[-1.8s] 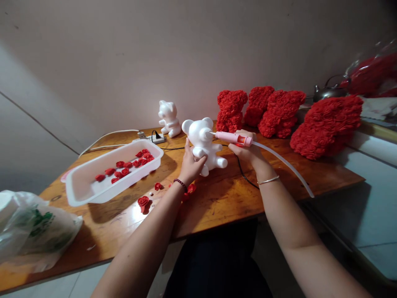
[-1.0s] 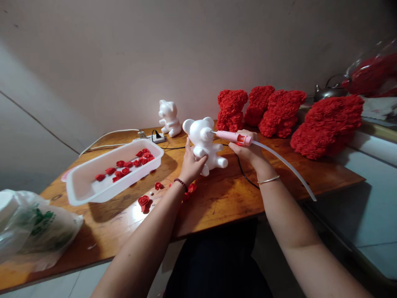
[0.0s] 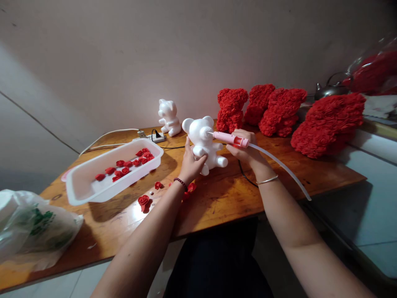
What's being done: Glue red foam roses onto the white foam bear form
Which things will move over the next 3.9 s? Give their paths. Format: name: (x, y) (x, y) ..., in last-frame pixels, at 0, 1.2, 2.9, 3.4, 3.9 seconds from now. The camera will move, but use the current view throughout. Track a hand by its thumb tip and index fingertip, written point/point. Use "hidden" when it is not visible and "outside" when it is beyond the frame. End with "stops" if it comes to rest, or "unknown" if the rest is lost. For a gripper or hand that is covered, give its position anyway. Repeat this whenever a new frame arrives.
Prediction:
white foam bear form: (205, 146) (205, 146) (207, 147) (212, 148) (212, 149)
pink hot glue gun: (233, 140) (234, 139) (244, 130) (247, 130) (249, 131)
left hand: (205, 156)/(188, 136) (205, 156)/(188, 135) (208, 156)/(195, 136) (211, 160)/(197, 135) (211, 161)/(198, 135)
right hand: (228, 144)/(236, 147) (229, 143)/(237, 147) (234, 139)/(245, 141) (238, 140)/(248, 139) (244, 142)/(252, 142)

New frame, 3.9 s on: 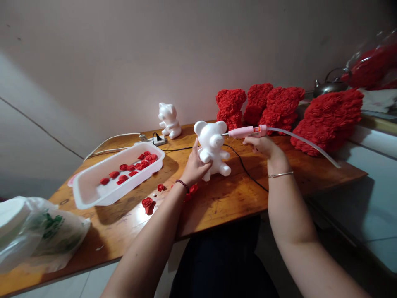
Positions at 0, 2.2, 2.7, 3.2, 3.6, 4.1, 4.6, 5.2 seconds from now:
white foam bear form: (213, 150) (215, 157) (218, 168) (215, 170) (214, 169) (215, 170) (220, 174) (219, 180)
red foam rose: hidden hidden hidden hidden hidden (175, 150) (182, 148) (196, 159)
left hand: (212, 162)/(198, 137) (207, 163)/(210, 147) (170, 160)/(167, 156) unknown
right hand: (243, 142)/(252, 142) (226, 125)/(220, 129) (218, 139)/(215, 134) (215, 142)/(212, 137) (215, 142)/(212, 138) (215, 142)/(213, 139) (214, 138)/(209, 139) (209, 146)/(209, 150)

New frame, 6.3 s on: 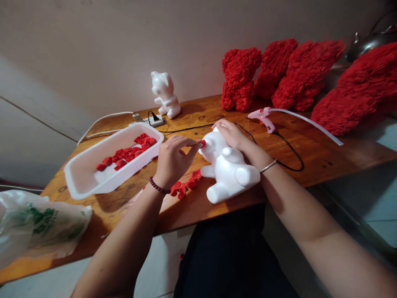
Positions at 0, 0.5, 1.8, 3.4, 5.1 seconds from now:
left hand: (200, 145)/(200, 145) (200, 147)/(199, 149) (196, 145)/(199, 140) (152, 143)/(146, 155) (199, 148)/(202, 150)

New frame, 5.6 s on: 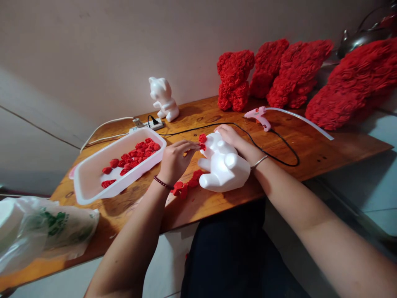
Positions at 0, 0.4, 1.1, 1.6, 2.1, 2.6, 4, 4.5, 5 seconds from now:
red foam rose: (203, 138) (202, 140) (199, 142) (198, 142) (198, 141) (198, 142) (205, 133) (204, 134) (195, 140)
red foam rose: (202, 147) (202, 147) (201, 149) (200, 148) (200, 148) (201, 148) (203, 140) (202, 141) (194, 146)
left hand: (198, 149)/(201, 150) (196, 148)/(201, 150) (195, 150)/(199, 151) (196, 148)/(199, 149) (196, 148)/(199, 150) (196, 148)/(200, 150) (192, 148)/(199, 140) (186, 143)/(188, 133) (149, 157)/(148, 157)

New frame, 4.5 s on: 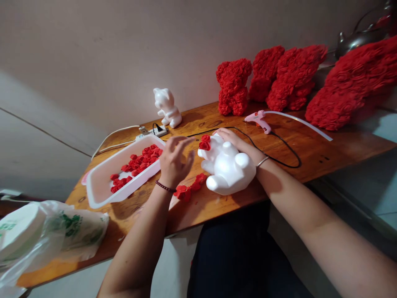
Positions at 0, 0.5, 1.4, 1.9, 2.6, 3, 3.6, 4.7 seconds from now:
white foam bear form: (226, 164) (216, 166) (215, 158) (219, 160) (223, 164) stops
red foam rose: (206, 139) (197, 145) (193, 143) (195, 146) (198, 152) (201, 152) stops
red foam rose: (204, 146) (196, 151) (193, 150) (195, 153) (199, 158) (201, 157) hidden hidden
red foam rose: hidden hidden (164, 145) (168, 141) (195, 149) (196, 150) (201, 154) (200, 153)
left hand: (188, 148)/(190, 138) (155, 162)/(154, 162) (168, 147)/(162, 146) (174, 144)/(170, 141) (195, 148)/(193, 149) (197, 148)/(197, 150) (200, 151)/(199, 153) (197, 155)/(200, 154)
right hand: (217, 136)/(217, 139) (217, 135)/(213, 136) (213, 127)/(212, 122) (214, 127)/(212, 122) (209, 132)/(211, 131) (212, 131)/(212, 132) stops

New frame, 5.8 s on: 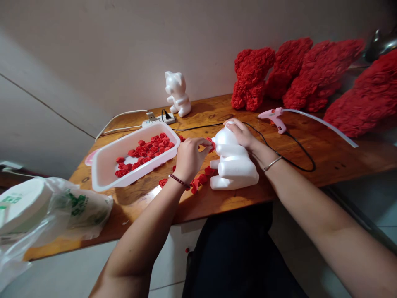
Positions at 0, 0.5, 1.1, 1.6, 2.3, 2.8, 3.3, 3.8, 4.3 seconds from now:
white foam bear form: (233, 158) (236, 155) (247, 158) (240, 165) (239, 168) stops
red foam rose: (212, 143) (212, 138) (223, 135) (210, 153) (208, 160) stops
red foam rose: hidden (212, 144) (221, 144) (210, 161) (209, 171) (210, 171) (209, 170) (210, 170) hidden
red foam rose: (213, 146) (215, 141) (229, 140) (214, 158) (212, 164) stops
red foam rose: hidden hidden hidden hidden hidden (154, 131) (161, 136) (162, 136) (211, 144)
left hand: (209, 148)/(212, 148) (202, 139)/(206, 133) (173, 136)/(177, 131) (159, 146)/(159, 140) (161, 144)/(161, 144) (159, 132)/(152, 124) (166, 137)/(164, 135) (169, 136)/(166, 136) (214, 147)/(208, 146)
right hand: (226, 123)/(225, 127) (233, 120)/(228, 123) (241, 116)/(229, 118) (227, 129)/(222, 130) (223, 133)/(219, 134) stops

